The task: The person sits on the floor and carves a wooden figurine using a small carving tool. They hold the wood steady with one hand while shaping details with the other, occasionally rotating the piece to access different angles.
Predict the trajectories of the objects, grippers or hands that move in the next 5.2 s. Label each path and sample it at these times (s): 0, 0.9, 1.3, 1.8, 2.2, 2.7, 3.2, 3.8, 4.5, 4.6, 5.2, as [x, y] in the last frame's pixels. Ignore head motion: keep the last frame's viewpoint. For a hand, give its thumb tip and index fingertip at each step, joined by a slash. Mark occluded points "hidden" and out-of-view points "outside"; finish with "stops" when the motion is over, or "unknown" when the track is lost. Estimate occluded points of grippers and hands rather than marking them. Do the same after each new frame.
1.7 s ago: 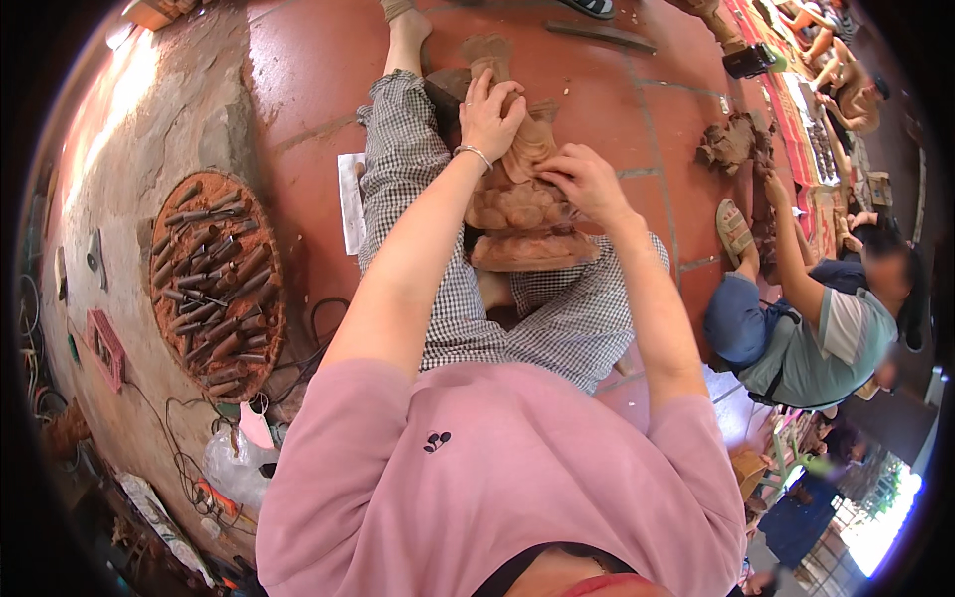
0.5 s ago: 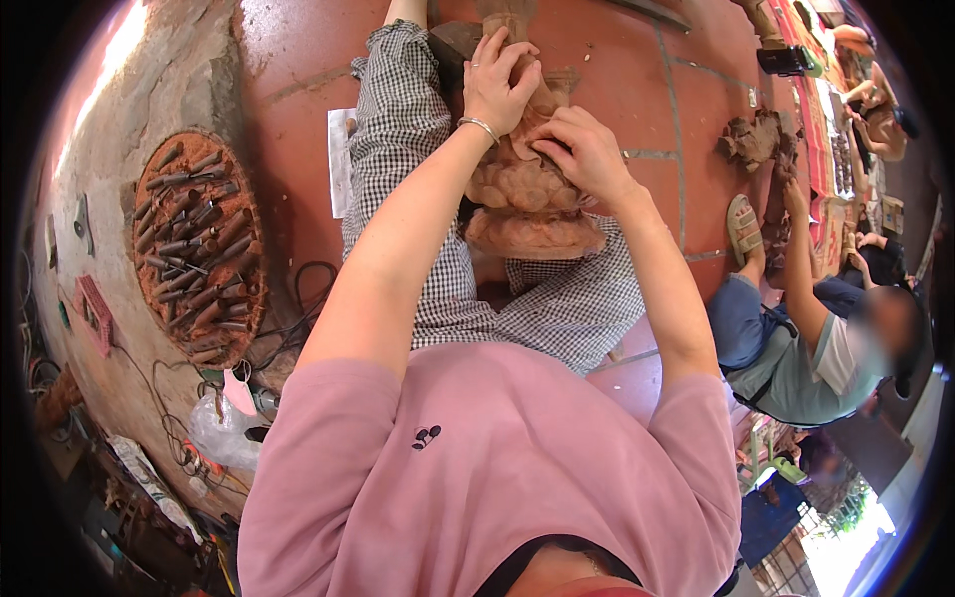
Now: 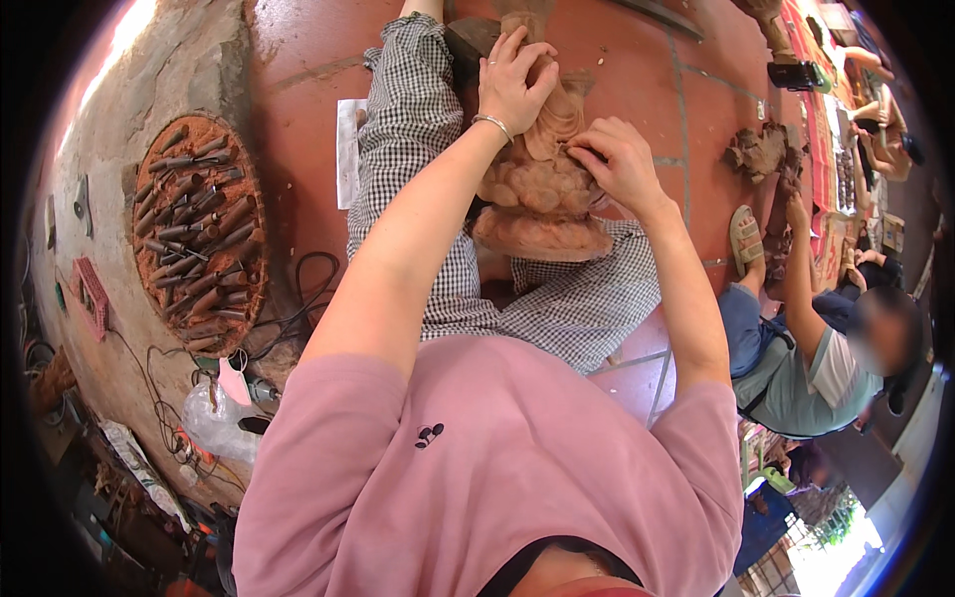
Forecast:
small dark carving tool: [564, 148] hidden hidden [564, 159] [551, 160] [560, 159] [532, 159] [525, 159] [527, 148] [530, 144] hidden
left hand: [555, 71]/[551, 52] [555, 70]/[552, 50] [554, 68]/[552, 49] [554, 69]/[551, 51] [554, 69]/[551, 50] [555, 70]/[552, 52] [558, 69]/[555, 53] [555, 68]/[554, 54] [537, 56]/[545, 48] [521, 55]/[528, 43] [502, 160]/[492, 134]
right hand: [570, 150]/[571, 141] [551, 147]/[559, 152] [553, 144]/[560, 148] [574, 157]/[577, 161] [565, 165]/[564, 158] [570, 160]/[563, 151] [552, 154]/[544, 147] [536, 157]/[535, 152] [541, 154]/[539, 148] [544, 152]/[542, 145] [545, 139]/[539, 117]

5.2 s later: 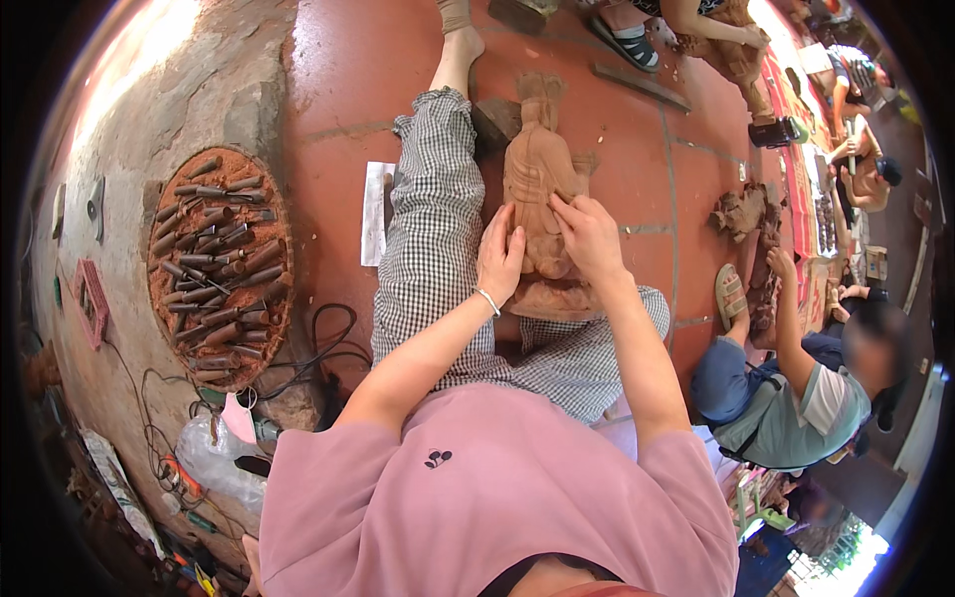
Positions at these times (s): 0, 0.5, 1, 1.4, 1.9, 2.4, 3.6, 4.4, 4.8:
left hand: [518, 231]/[508, 207] [519, 229]/[509, 202] [516, 229]/[508, 202] [508, 224]/[503, 200] stops
right hand: [557, 214]/[552, 194] [555, 199]/[547, 175] [554, 185]/[543, 161] [560, 199]/[549, 178] [603, 205]/[600, 204] [578, 223]/[575, 219] stops

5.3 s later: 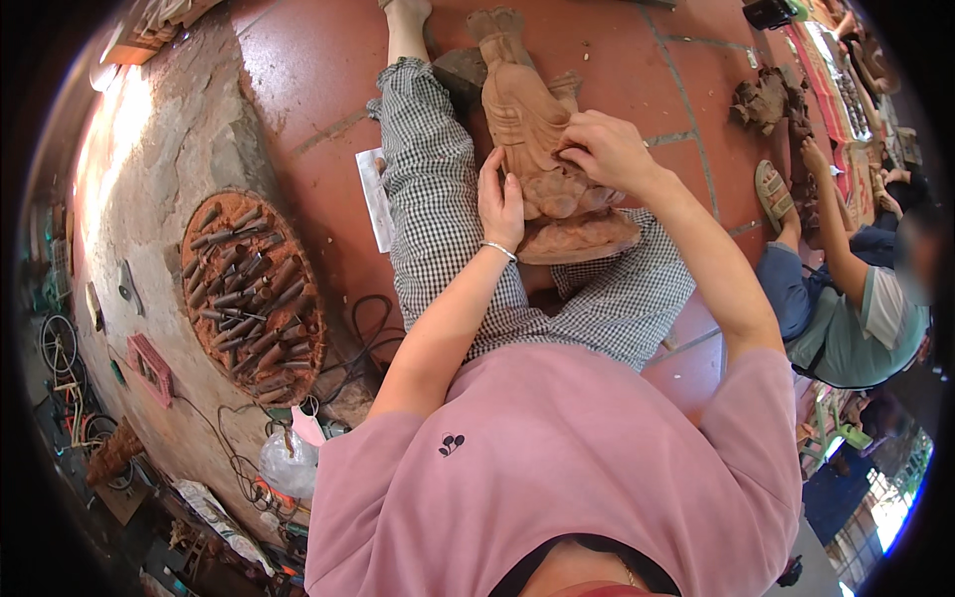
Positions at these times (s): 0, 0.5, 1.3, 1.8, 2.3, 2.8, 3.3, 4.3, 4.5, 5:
small dark carving tool: [558, 152] [595, 136] [580, 160] [570, 169] [595, 151] [583, 159] [560, 149] hidden hidden hidden
left hand: [508, 175]/[497, 150] [512, 175]/[501, 152] [513, 173]/[502, 150] [513, 175]/[502, 150] [515, 175]/[503, 150] [584, 151]/[573, 163] [569, 156]/[564, 145] [555, 151]/[546, 150] stops
right hand: [572, 152]/[573, 146] [608, 137]/[606, 129] [591, 166]/[585, 160] [598, 165]/[582, 158] [620, 152]/[607, 148] [587, 182]/[583, 168] [613, 154]/[616, 139] [586, 138]/[591, 132] stops

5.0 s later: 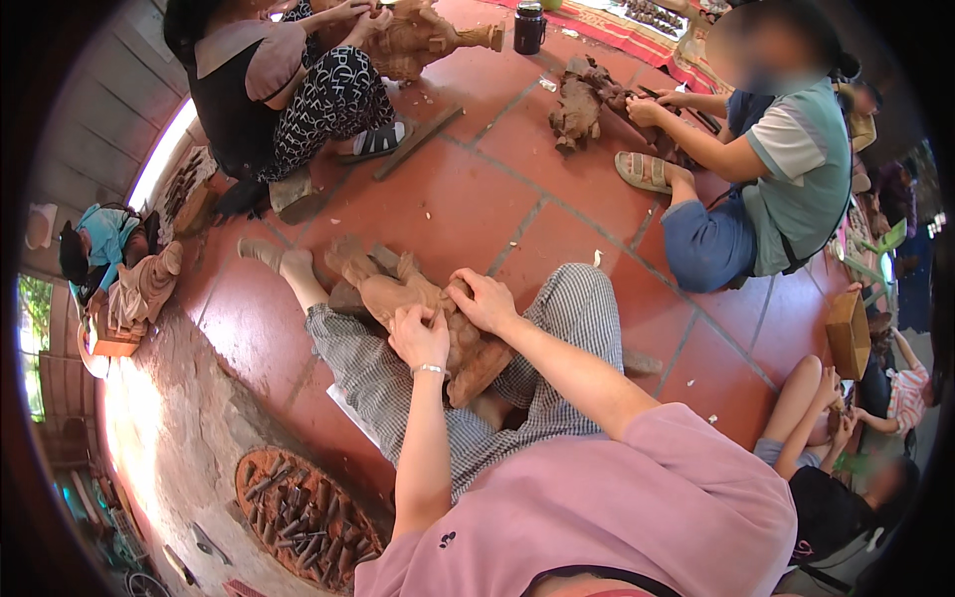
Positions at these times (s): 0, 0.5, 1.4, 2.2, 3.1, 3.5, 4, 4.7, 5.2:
small dark carving tool: hidden hidden hidden hidden hidden hidden hidden [423, 280] [406, 300]
left hand: [439, 314]/[430, 320] [436, 307]/[429, 313] [433, 313]/[423, 319] [438, 319]/[427, 326] [435, 304]/[427, 308] [432, 300]/[427, 301] [435, 301]/[428, 306] [428, 281]/[420, 288] [406, 306]/[395, 303]

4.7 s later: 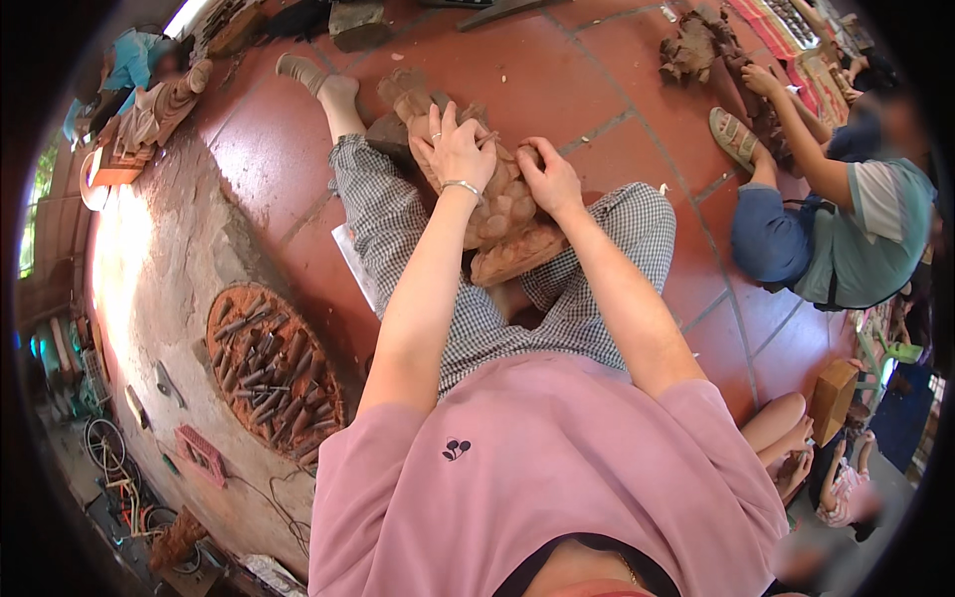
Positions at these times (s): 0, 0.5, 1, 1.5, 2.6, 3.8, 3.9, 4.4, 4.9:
small dark carving tool: [485, 137] [462, 151] [469, 144] [487, 150] hidden hidden hidden hidden [462, 155]
left hand: [490, 140]/[479, 144] [460, 157]/[448, 150] [472, 150]/[466, 145] [476, 152]/[472, 149] [475, 146]/[468, 142] [468, 137]/[463, 139] [465, 133]/[460, 134] [469, 141]/[462, 140] [464, 158]/[456, 155]

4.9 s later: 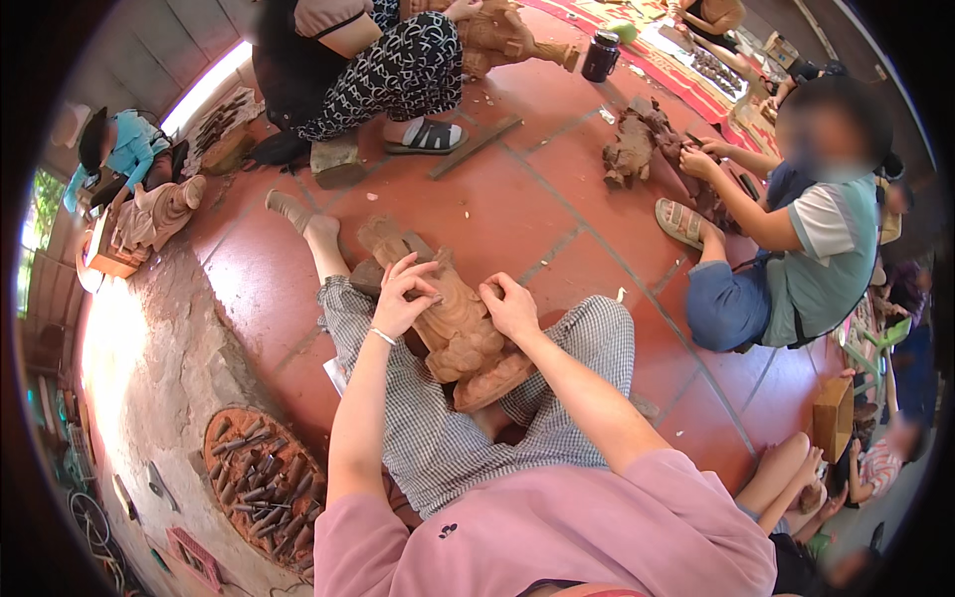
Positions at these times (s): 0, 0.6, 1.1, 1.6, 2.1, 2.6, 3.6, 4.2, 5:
left hand: [436, 298]/[429, 296] [436, 296]/[429, 293] [443, 292]/[434, 291] [444, 273]/[438, 271] [434, 270]/[424, 262] [441, 270]/[433, 270] [435, 296]/[435, 288] [423, 301]/[428, 295] [445, 294]/[443, 290]

